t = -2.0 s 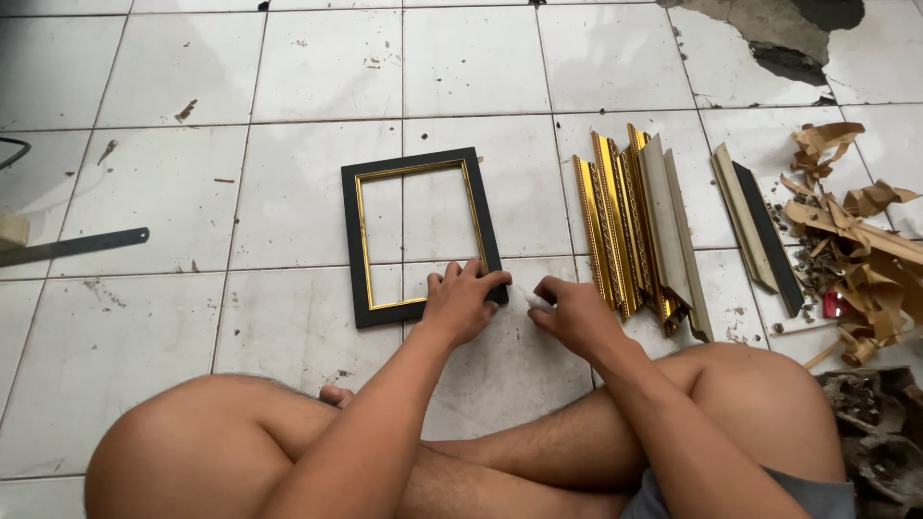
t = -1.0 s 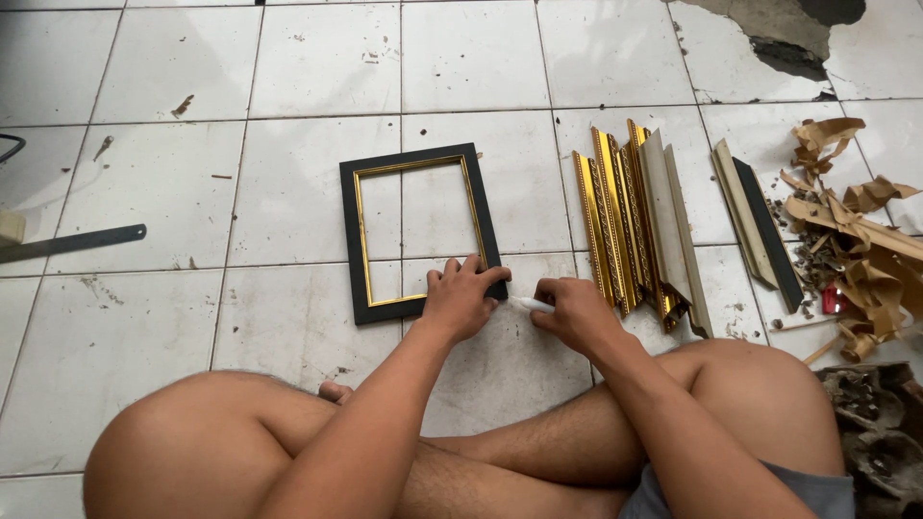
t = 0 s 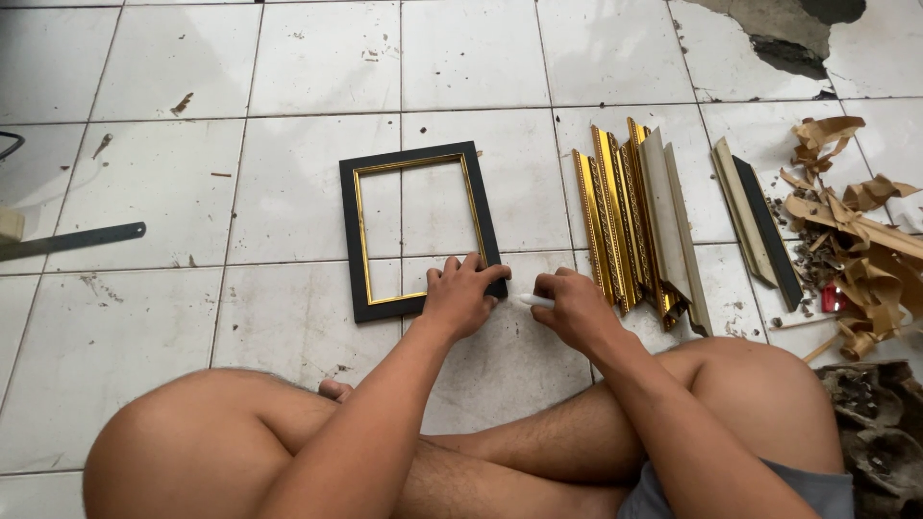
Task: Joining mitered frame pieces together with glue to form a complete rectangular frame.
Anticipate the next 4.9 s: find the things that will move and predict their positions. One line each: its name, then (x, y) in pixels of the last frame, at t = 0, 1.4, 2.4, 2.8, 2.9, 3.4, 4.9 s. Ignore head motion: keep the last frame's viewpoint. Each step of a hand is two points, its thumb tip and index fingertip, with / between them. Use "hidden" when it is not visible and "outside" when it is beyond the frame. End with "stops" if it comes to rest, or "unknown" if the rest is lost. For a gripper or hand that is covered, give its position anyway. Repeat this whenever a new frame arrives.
small white glue bottle: (535, 300) (561, 263) stops
left hand: (490, 298)/(505, 276) (491, 297)/(506, 274) (496, 299)/(510, 277) (489, 301)/(503, 278) (491, 302)/(504, 278) (493, 303)/(503, 280) (451, 308)/(459, 281)
right hand: (534, 314)/(541, 301) (564, 276)/(574, 250) (512, 289)/(529, 328) (536, 293)/(538, 314) (532, 292)/(536, 317) (519, 302)/(536, 328) (525, 293)/(531, 315)

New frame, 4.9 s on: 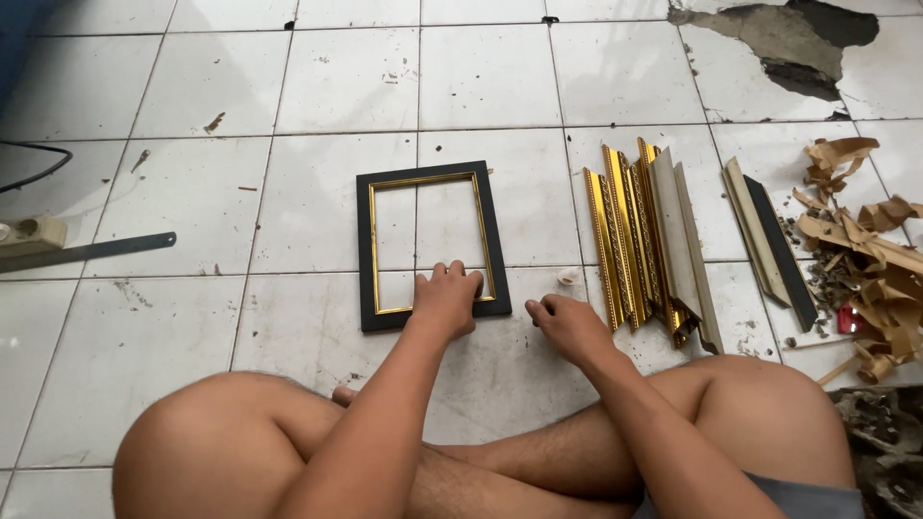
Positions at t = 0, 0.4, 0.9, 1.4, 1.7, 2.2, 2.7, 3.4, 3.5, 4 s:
left hand: (462, 317)/(470, 290) (458, 313)/(477, 295) (460, 317)/(474, 296) (488, 316)/(487, 297) (488, 315)/(488, 297) (487, 314)/(487, 302) (488, 315)/(486, 301) (491, 315)/(507, 291) stops
right hand: (534, 304)/(539, 325) (528, 297)/(531, 302) (527, 290)/(524, 296) (521, 304)/(515, 303) (522, 303)/(517, 304) (520, 304)/(524, 298) (517, 306)/(520, 301) (524, 300)/(538, 301) (544, 296)/(553, 298) (563, 283)/(581, 266)

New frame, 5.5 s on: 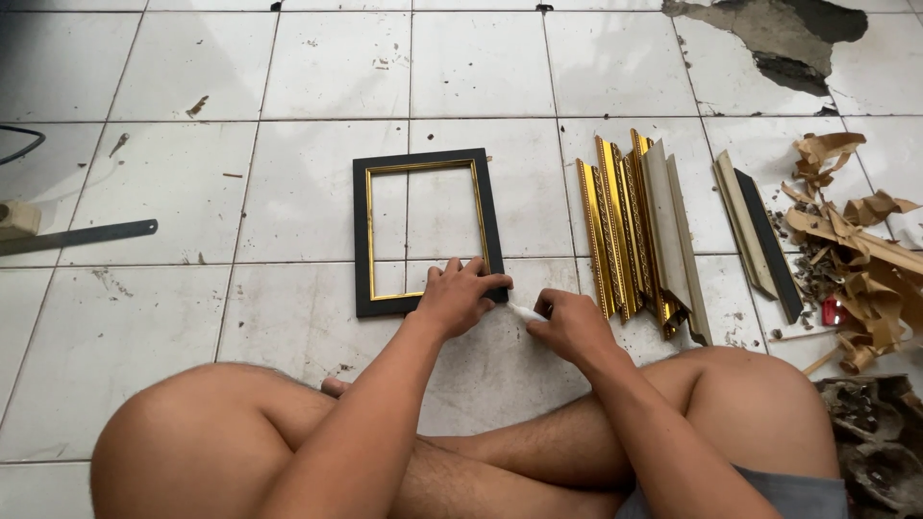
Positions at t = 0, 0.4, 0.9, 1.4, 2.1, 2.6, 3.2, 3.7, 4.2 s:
small white glue bottle: (529, 314) (529, 313) (530, 312) (530, 311) (567, 262) stops
right hand: (530, 326)/(542, 322) (530, 325)/(543, 321) (527, 324)/(542, 318) (528, 323)/(540, 316) (564, 275)/(570, 255) (539, 301)/(553, 290) (544, 300)/(529, 278) (527, 306)/(535, 288) (531, 302)/(535, 295)

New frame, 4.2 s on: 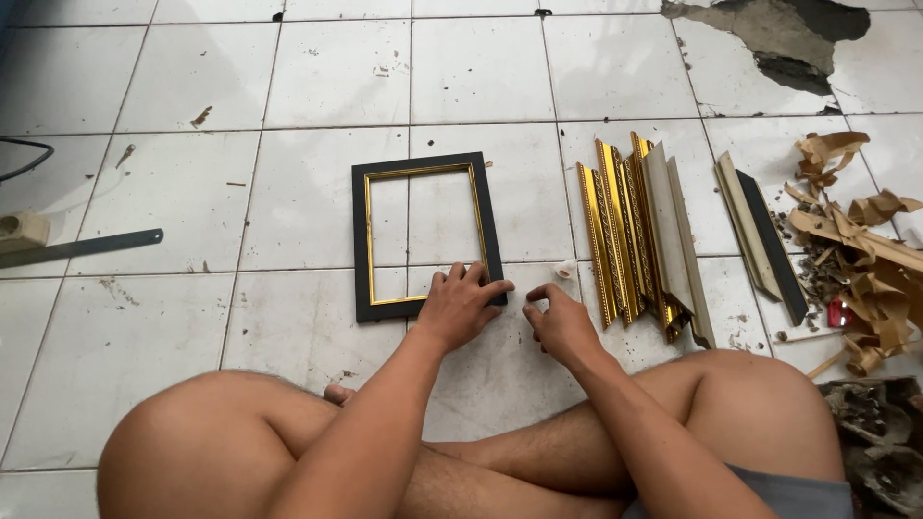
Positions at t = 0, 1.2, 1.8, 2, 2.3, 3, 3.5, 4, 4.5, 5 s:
black picture frame with gold trim: (427, 236) (424, 242) (425, 235) (427, 236) (426, 235) (425, 232) (435, 234) (433, 238) (439, 232) (512, 173)
left hand: (495, 307)/(504, 288) (504, 290)/(505, 284) (507, 290)/(504, 282) (509, 287)/(506, 282) (508, 287)/(507, 282) (505, 305)/(503, 291) (509, 307)/(511, 275) (495, 305)/(466, 302) (471, 304)/(442, 305) (475, 282)/(449, 258)
right hand: (530, 309)/(534, 302) (528, 312)/(531, 304) (528, 311)/(529, 304) (529, 312)/(530, 304) (525, 310)/(527, 304) (526, 307)/(528, 301) (522, 275)/(512, 289) (508, 286)/(508, 293) (497, 292)/(497, 304) (499, 295)/(506, 297)

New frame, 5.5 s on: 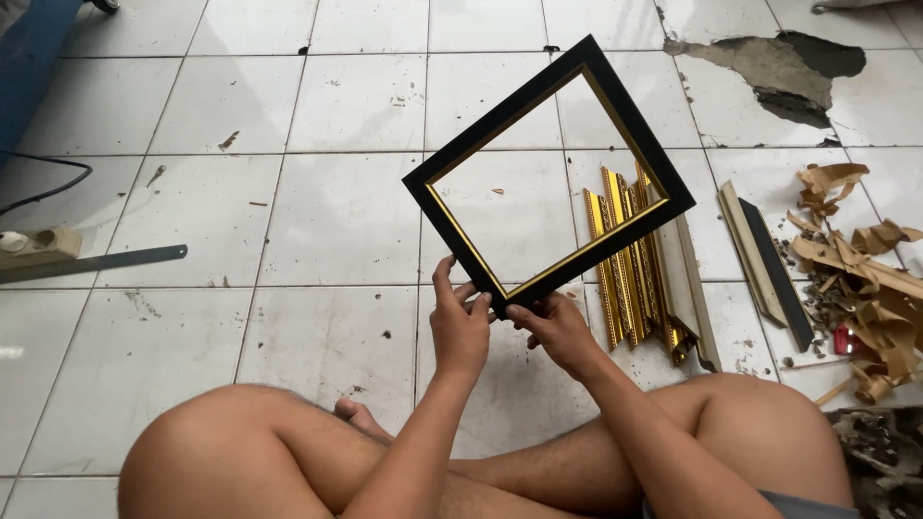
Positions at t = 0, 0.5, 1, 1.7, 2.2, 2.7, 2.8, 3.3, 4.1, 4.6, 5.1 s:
black picture frame with gold trim: (547, 182) (553, 175) (571, 196) (589, 193) (585, 200) (589, 220) (590, 222) (588, 233) (580, 225) (592, 200) (553, 212)
left hand: (484, 298)/(451, 259) (485, 304)/(475, 251) (494, 301)/(511, 267) (508, 314)/(515, 269) (508, 307)/(513, 269) (509, 307)/(515, 272) (510, 305)/(515, 273) (512, 308)/(515, 273) (510, 313)/(514, 275) (518, 323)/(519, 275) (549, 340)/(525, 286)
right hand: (508, 311)/(512, 313) (507, 309)/(514, 310) (508, 307)/(513, 305) (509, 306)/(514, 306) (511, 309)/(520, 296) (511, 310)/(516, 300) (512, 310)/(516, 301) (513, 314)/(514, 301) (516, 318)/(515, 302) (522, 311)/(524, 298) (545, 300)/(545, 314)

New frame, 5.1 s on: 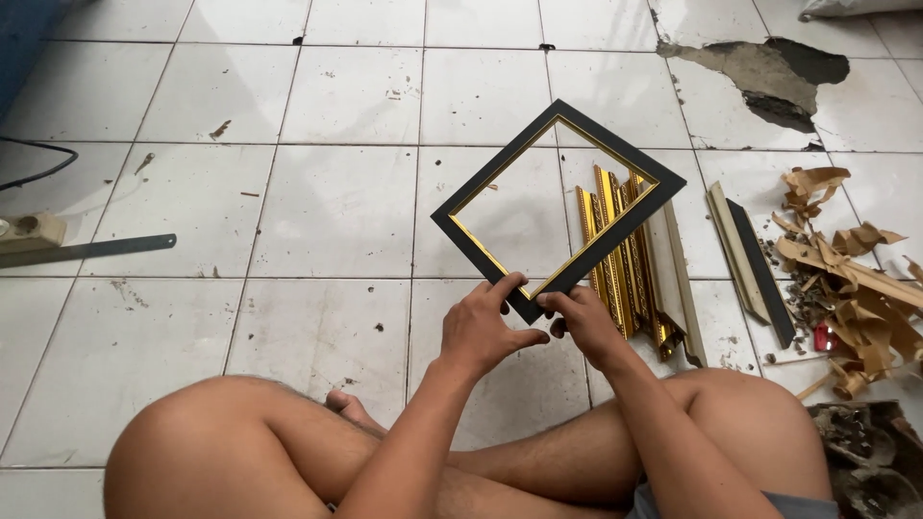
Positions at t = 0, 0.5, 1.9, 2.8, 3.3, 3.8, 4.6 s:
black picture frame with gold trim: (552, 209) (571, 188) (589, 307) (587, 321) (582, 319) (554, 300) (541, 226)
small white glue bottle: hidden hidden (557, 314) (547, 312) (547, 310) (560, 292) hidden
left hand: (546, 335)/(522, 282) (532, 313)/(515, 281) (505, 319)/(515, 299) (508, 318)/(520, 300) (507, 319)/(519, 300) (502, 317)/(510, 292) (497, 315)/(496, 280)
right hand: (542, 296)/(541, 310) (530, 304)/(536, 321) (554, 327)/(549, 316) (544, 326)/(539, 320) (540, 323)/(539, 323) (558, 303)/(553, 288) (513, 317)/(507, 298)

